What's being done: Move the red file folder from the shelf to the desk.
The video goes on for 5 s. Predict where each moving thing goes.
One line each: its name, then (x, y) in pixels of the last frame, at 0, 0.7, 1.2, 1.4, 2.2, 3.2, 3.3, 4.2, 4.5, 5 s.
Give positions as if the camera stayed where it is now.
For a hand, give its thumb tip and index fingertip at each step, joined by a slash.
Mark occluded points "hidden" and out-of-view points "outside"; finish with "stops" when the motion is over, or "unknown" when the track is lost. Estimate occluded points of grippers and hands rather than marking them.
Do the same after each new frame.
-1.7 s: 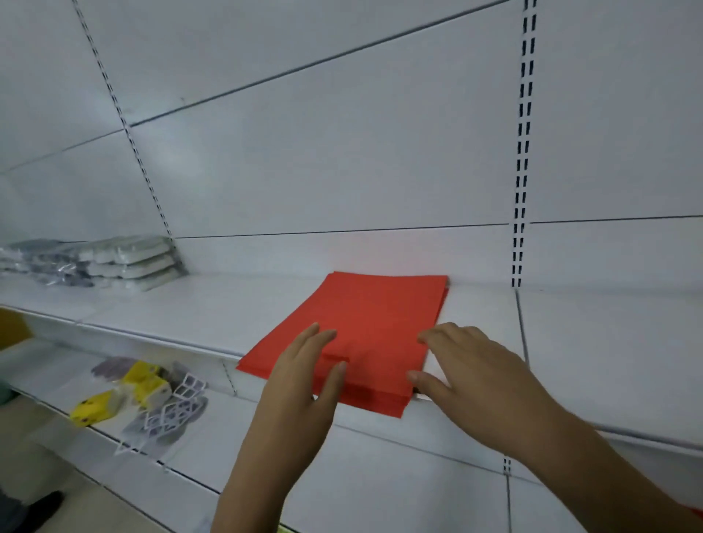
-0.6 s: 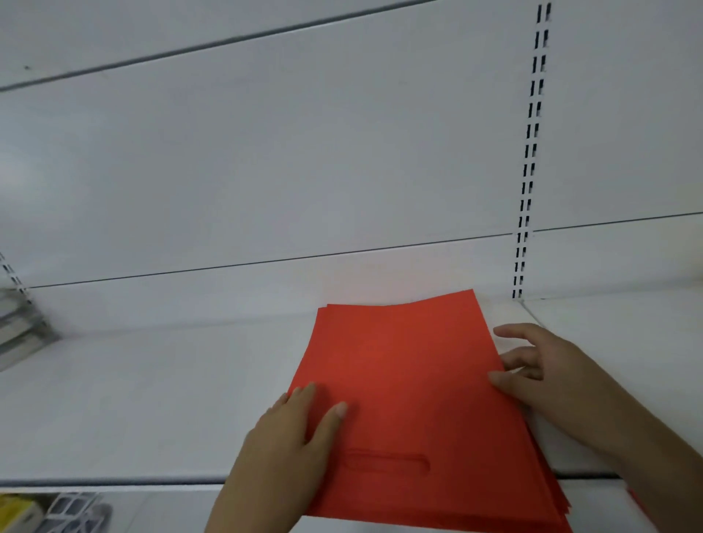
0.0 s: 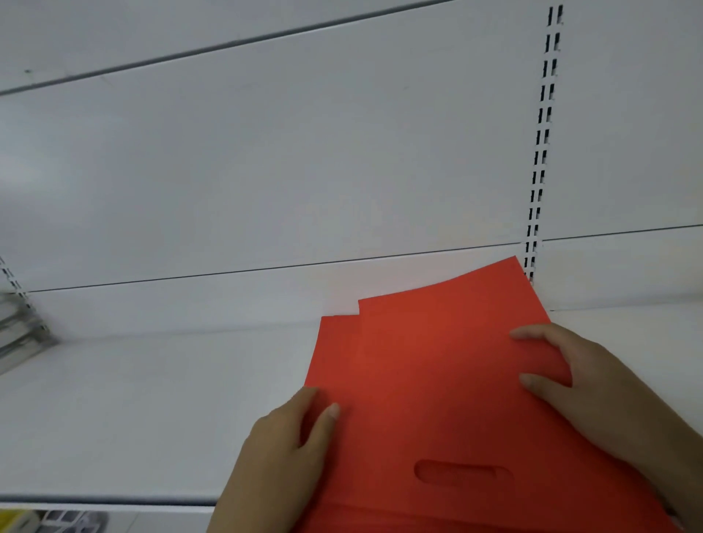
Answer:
red handled bags (bunch): (456, 401) (440, 411) (431, 436) (448, 454) hidden outside outside outside outside outside
left hand: (336, 398)/(325, 369) (337, 372)/(343, 346) (347, 397)/(362, 362) (368, 432)/(388, 389) unknown
right hand: (519, 378)/(507, 333) (523, 397)/(506, 345) (515, 429)/(500, 376) (558, 463)/(542, 394) unknown

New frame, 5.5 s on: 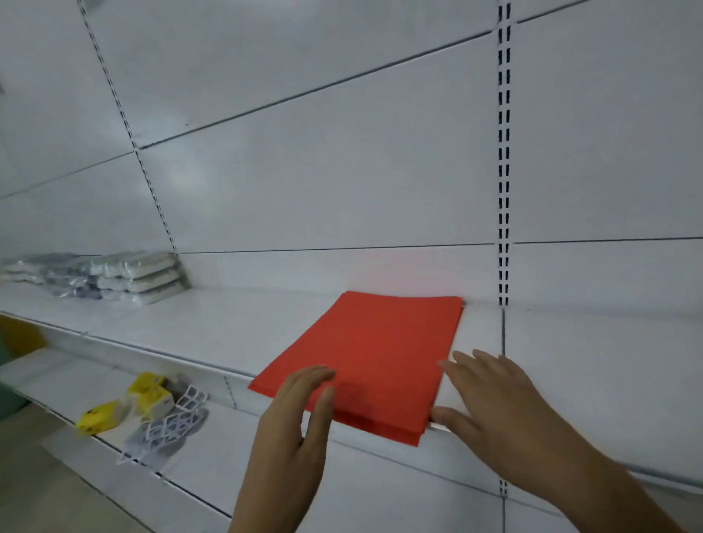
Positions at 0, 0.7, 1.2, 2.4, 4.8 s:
red handled bags (bunch): (373, 354) (379, 337) (383, 345) (373, 340) outside
left hand: (335, 389)/(344, 371) (344, 332)/(352, 331) (328, 320)/(331, 308) (320, 321)/(323, 307) outside/(581, 452)
right hand: (432, 414)/(429, 351) (412, 332)/(429, 302) (448, 375)/(459, 308) (435, 346)/(423, 310) unknown

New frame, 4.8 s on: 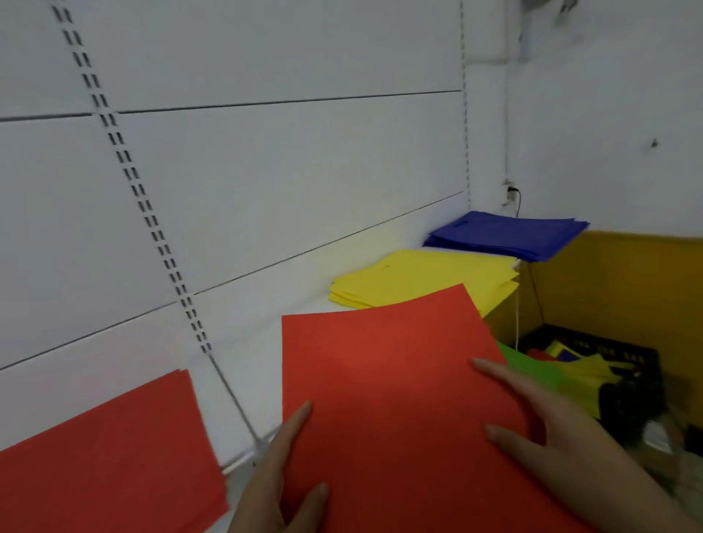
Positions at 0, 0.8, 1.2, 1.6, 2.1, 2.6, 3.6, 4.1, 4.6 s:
red handled bags (bunch): (401, 423) (609, 418) (551, 440) (478, 421) (449, 426) (443, 436) (423, 418) stops
red handled bags (bunch): (115, 467) (115, 467) (115, 467) (115, 467) (115, 467) (115, 467) (115, 467) (115, 467) (145, 504)
left hand: (325, 489)/(302, 393) (529, 427)/(542, 379) (500, 458)/(503, 427) (444, 454)/(445, 422) (428, 461)/(425, 457) (434, 466)/(422, 468) (339, 529)/(309, 495) (121, 532)/(113, 478) outside
right hand: (479, 427)/(469, 354) (666, 420)/(642, 368) (594, 431)/(567, 392) (521, 412)/(493, 388) (467, 417)/(453, 401) (464, 414)/(445, 398) (380, 475)/(345, 479) (237, 442)/(201, 430) (176, 430)/(169, 386)

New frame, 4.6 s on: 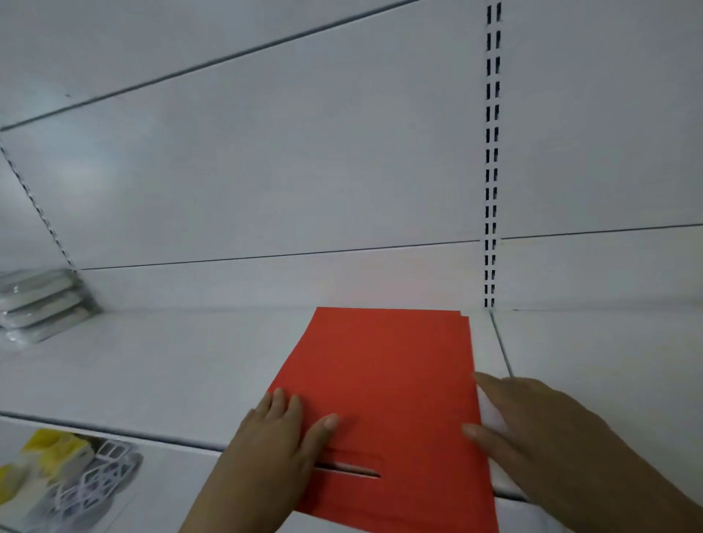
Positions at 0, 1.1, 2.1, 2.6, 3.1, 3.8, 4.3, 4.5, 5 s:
red handled bags (bunch): (390, 407) (412, 403) (406, 374) (370, 366) (374, 418) hidden hidden hidden outside
left hand: (326, 429)/(306, 404) (328, 386)/(332, 354) (329, 355)/(333, 324) (287, 376)/(264, 313) (304, 408)/(288, 347) unknown
right hand: (456, 409)/(457, 345) (479, 376)/(478, 350) (470, 380)/(477, 342) (453, 382)/(454, 331) (481, 475)/(484, 407) unknown

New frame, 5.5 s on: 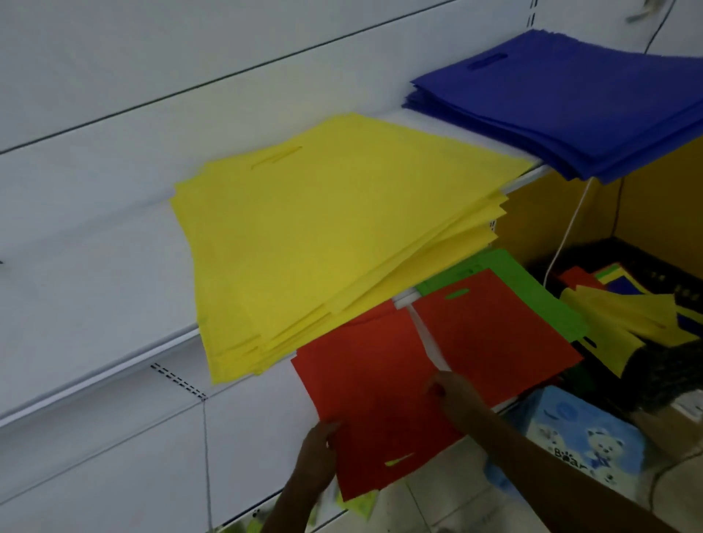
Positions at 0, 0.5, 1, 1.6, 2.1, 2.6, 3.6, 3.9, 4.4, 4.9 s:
red handled bags (bunch): (373, 398) (368, 386) (374, 383) (375, 381) (365, 379) stops
single red handled bag: (494, 335) (494, 335) (494, 335) (494, 335) (494, 335) (484, 335) (483, 338) stops
left hand: (337, 450)/(347, 425) (349, 414)/(343, 386) (349, 431)/(338, 407) (361, 429)/(364, 405) (399, 391)/(406, 375) (424, 375)/(433, 355) (472, 366)/(461, 357) (474, 361)/(459, 358) (479, 355)/(454, 349) (466, 359)/(454, 336)
right hand: (441, 394)/(430, 395) (422, 374)/(409, 353) (434, 380)/(424, 362) (438, 383)/(426, 366) (477, 391)/(462, 373) (538, 356)/(533, 342) (536, 322)/(536, 319) (542, 329)/(529, 319) (549, 322)/(533, 315) (540, 327)/(522, 311)

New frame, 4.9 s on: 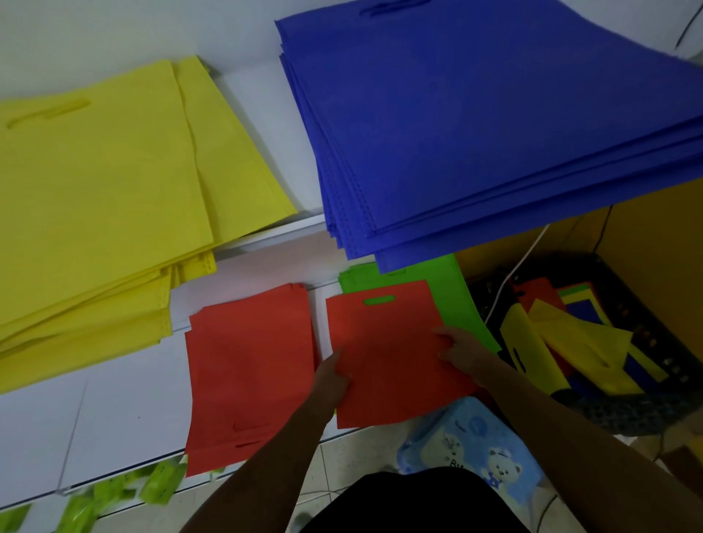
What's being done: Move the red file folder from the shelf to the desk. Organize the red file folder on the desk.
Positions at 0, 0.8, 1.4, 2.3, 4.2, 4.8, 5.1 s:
single red handled bag: (395, 354) (332, 340) (293, 355) (259, 379) (289, 352) (283, 356) (290, 355)
left hand: (349, 377)/(348, 347) (278, 378)/(281, 339) (233, 402)/(232, 362) (203, 426)/(196, 397) (230, 384)/(230, 368) (192, 334)/(180, 319) (201, 336)/(189, 319)
right hand: (442, 357)/(433, 333) (371, 336)/(351, 304) (338, 354)/(317, 322) (307, 385)/(294, 349) (295, 307)/(298, 300) (291, 327)/(288, 307) (293, 322)/(291, 304)

